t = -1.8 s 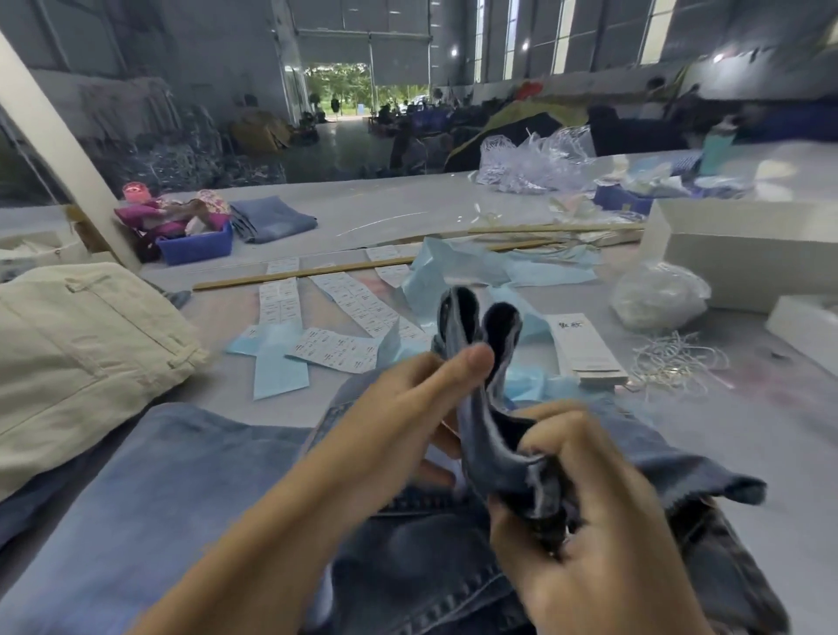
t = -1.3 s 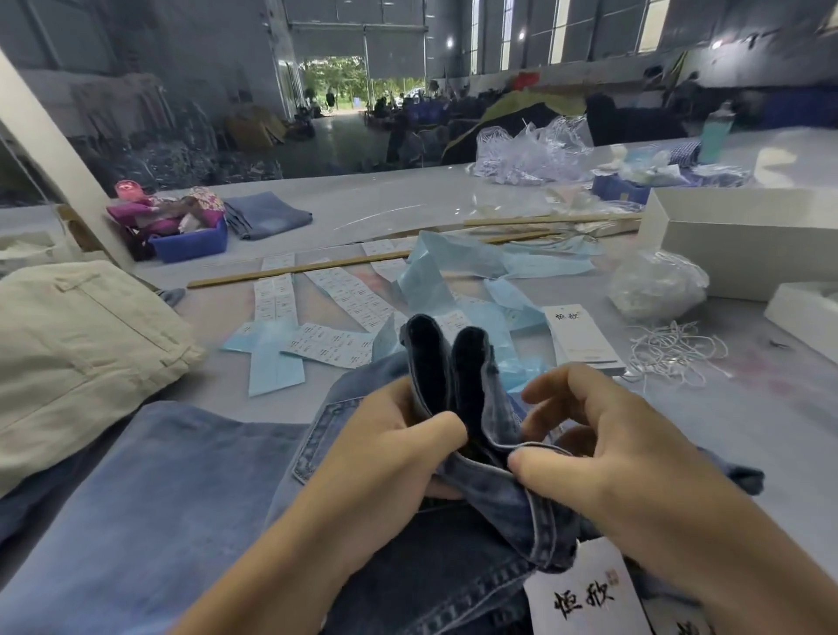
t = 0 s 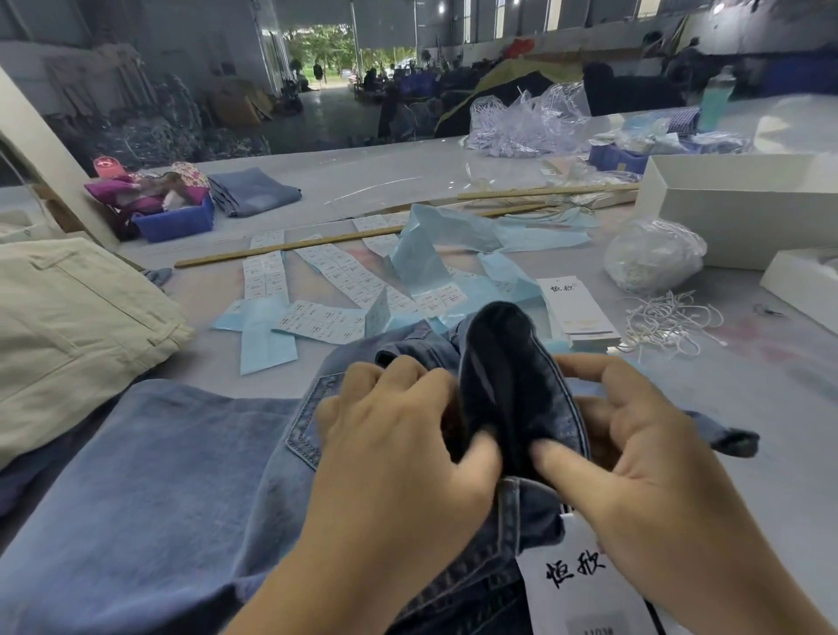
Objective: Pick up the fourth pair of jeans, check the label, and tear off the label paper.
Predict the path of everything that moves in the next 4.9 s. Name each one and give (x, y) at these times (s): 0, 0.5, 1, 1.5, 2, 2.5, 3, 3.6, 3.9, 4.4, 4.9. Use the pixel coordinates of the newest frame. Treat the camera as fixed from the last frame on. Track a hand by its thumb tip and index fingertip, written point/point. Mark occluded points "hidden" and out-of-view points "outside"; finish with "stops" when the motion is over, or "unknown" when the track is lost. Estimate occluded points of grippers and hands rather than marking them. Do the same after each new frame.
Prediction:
blue denim jeans: (478, 491) (445, 494) (434, 497) (438, 495) (424, 505) (428, 488) (438, 476) (437, 501) (429, 497) (429, 506) (431, 488)
left hand: (507, 419)/(461, 440) (428, 328)/(424, 352) (451, 468)/(416, 366) (403, 453)/(388, 375) (396, 389)/(423, 373) (366, 363)/(305, 294) (421, 372)/(419, 362) (379, 373)/(399, 356) (352, 341)/(387, 360) (415, 438)/(430, 402) (353, 380)/(351, 346)
right hand: (517, 443)/(522, 376) (478, 511)/(510, 353) (454, 445)/(481, 334) (517, 421)/(553, 333) (451, 502)/(478, 382) (491, 472)/(528, 378) (522, 428)/(572, 345) (497, 456)/(463, 440) (522, 449)/(488, 409) (435, 475)/(474, 374) (430, 533)/(433, 459)

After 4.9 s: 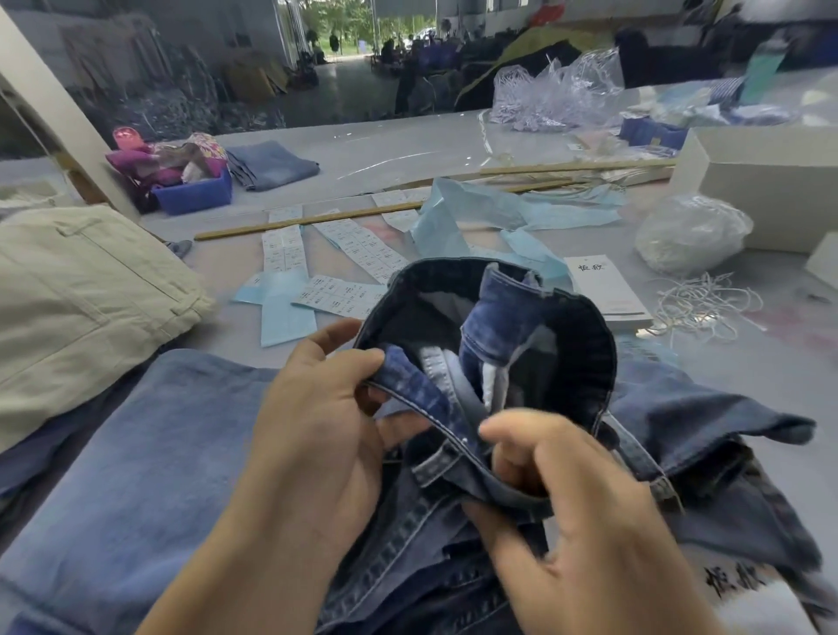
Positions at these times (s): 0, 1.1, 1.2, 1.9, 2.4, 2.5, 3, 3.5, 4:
blue denim jeans: (452, 465) (458, 452) (457, 456) (441, 371) (432, 412) (445, 384) stops
blue-backed strip of labels: (351, 297) (351, 297) (351, 297) (351, 297) (351, 297) (351, 297) (326, 238) (374, 269) (379, 277)
right hand: (462, 509)/(469, 434) (556, 356)/(561, 331) (569, 372)/(569, 370) (594, 396)/(635, 335) (566, 372)/(563, 317) (553, 329)/(550, 273) (420, 241)/(418, 248) (433, 310)/(431, 315) (434, 312)/(440, 292)

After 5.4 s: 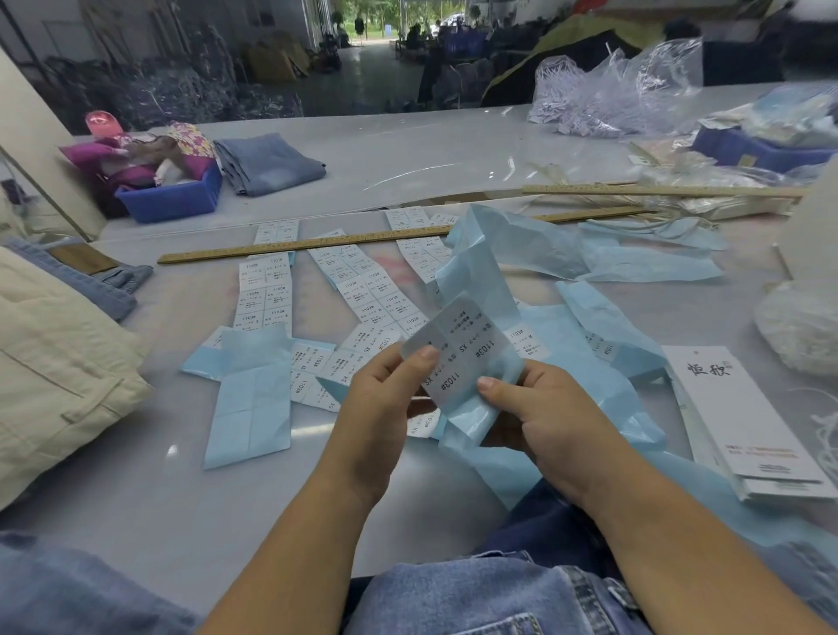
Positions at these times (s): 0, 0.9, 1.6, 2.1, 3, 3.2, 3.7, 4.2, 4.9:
blue-backed strip of labels: (439, 367) (444, 375) (425, 372) (385, 375) stops
left hand: (438, 357)/(458, 349) (434, 366)/(439, 379) (436, 396)/(425, 384) (460, 452)/(488, 424) (491, 464)/(476, 418) (491, 466)/(472, 429) (491, 451)/(467, 449) (495, 440)/(473, 439) (495, 446)/(478, 439)
right hand: (475, 383)/(457, 374) (495, 370)/(499, 344) (519, 443)/(487, 409) (513, 437)/(483, 418) (511, 470)/(503, 472) (523, 479)/(515, 495) (527, 473)/(505, 482) (536, 471)/(521, 482) (537, 470)/(522, 483)

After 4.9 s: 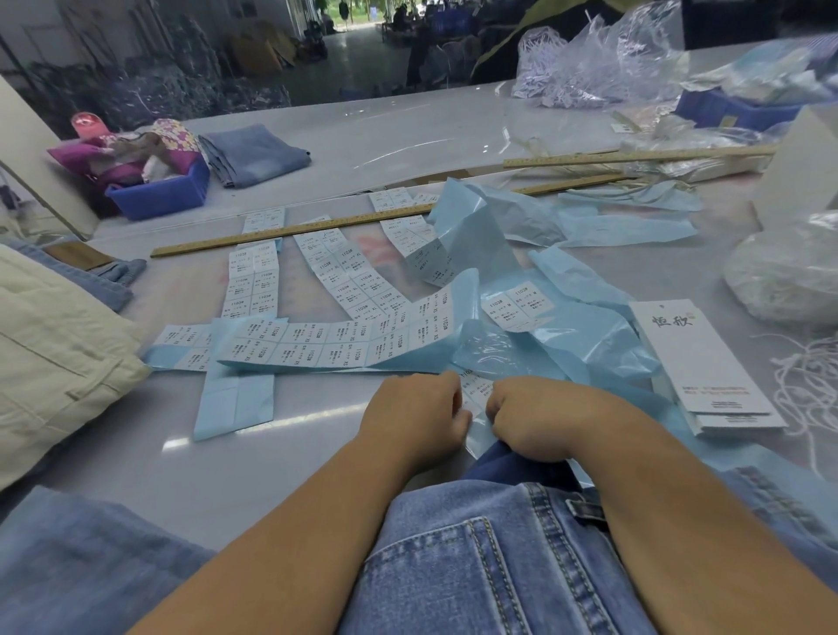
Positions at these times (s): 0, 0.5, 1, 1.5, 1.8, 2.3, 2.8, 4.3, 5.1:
left hand: (470, 402)/(455, 398) (471, 397)/(458, 394) (469, 401)/(459, 394) (474, 403)/(456, 396) (471, 395)/(457, 393) (472, 395)/(458, 390) (475, 394)/(458, 390) (480, 394)/(465, 388) (471, 413)/(478, 413)
right hand: (506, 419)/(494, 433) (504, 420)/(494, 435) (503, 421)/(492, 432) (502, 419)/(492, 431) (500, 418)/(492, 430) (501, 420)/(491, 431) (502, 421)/(491, 434) (510, 418)/(492, 428) (525, 404)/(502, 413)

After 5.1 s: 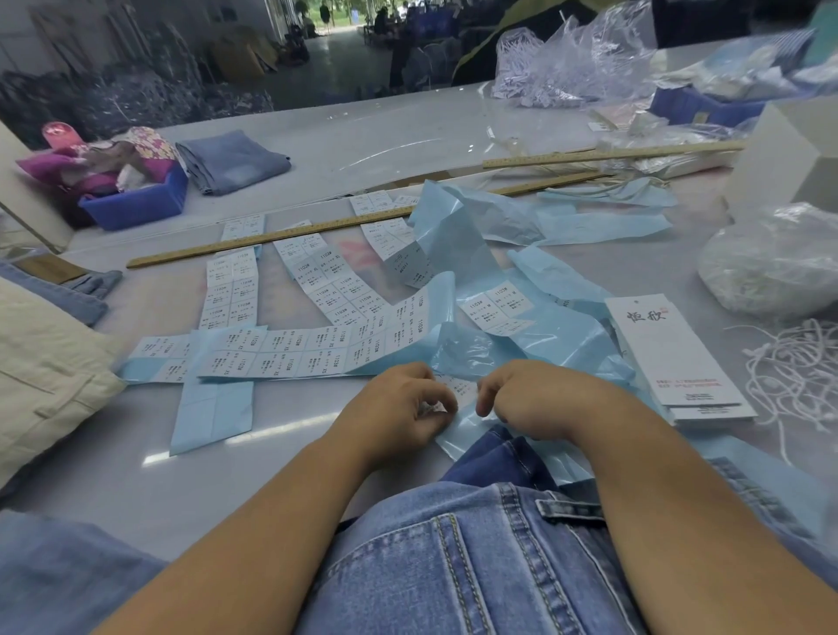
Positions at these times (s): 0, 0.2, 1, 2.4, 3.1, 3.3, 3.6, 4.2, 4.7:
small white size sticker: (461, 394) (461, 394) (461, 394) (461, 394) (461, 394) (461, 394) (461, 394) (422, 400) (388, 375)
left hand: (451, 414)/(458, 414) (453, 403)/(452, 403) (440, 408)/(432, 413) (430, 406)/(424, 409) (432, 405)/(416, 408) (427, 398)/(414, 402) (448, 410)/(414, 409) (439, 394)/(417, 395) (398, 355)/(394, 371)
right hand: (503, 403)/(482, 413) (505, 404)/(479, 412) (497, 409)/(476, 419) (446, 413)/(436, 421) (462, 420)/(454, 409) (462, 418)/(455, 409) (468, 411)/(454, 406) (466, 408)/(453, 402) (460, 398)/(445, 396)

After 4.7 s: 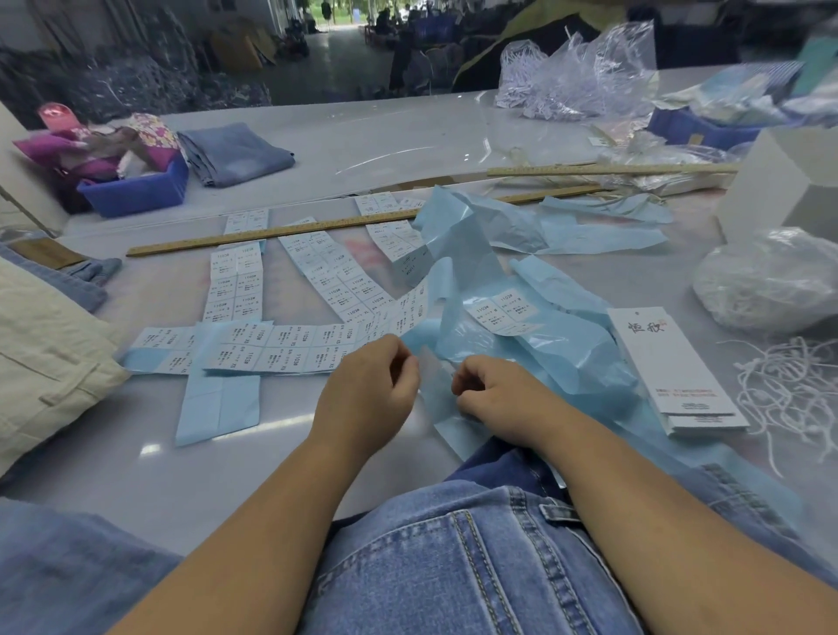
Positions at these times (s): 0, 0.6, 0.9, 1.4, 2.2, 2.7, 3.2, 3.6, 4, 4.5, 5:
small white size sticker: (414, 373) (537, 326) (758, 308) (769, 339) (732, 349) (731, 351) (727, 355) (745, 333) (749, 328) (754, 332) (757, 341)
white hang tag with calligraphy: (668, 360) (668, 360) (668, 360) (668, 360) (668, 360) (667, 355) (665, 361) (683, 328) (676, 336) (690, 336) (703, 343)
white hang tag with calligraphy: hidden hidden hidden hidden hidden hidden hidden hidden hidden (643, 318) (663, 409)
left hand: (410, 356)/(405, 371) (506, 337)/(484, 360) (689, 322)/(634, 330) (666, 332)/(664, 338) (635, 352)/(634, 362) (665, 353)/(643, 367) (648, 353)/(643, 370) (669, 319)/(667, 340) (678, 350)/(682, 340) (690, 334)/(681, 335) (664, 313)/(666, 339)
right hand: (467, 400)/(453, 397) (506, 305)/(517, 336) (660, 319)/(676, 337) (717, 350)/(722, 365) (690, 363)/(697, 377) (673, 362)/(714, 352) (689, 362)/(706, 365) (693, 348)/(710, 333) (701, 345)/(723, 322) (709, 342)/(740, 321) (737, 339)/(755, 326)

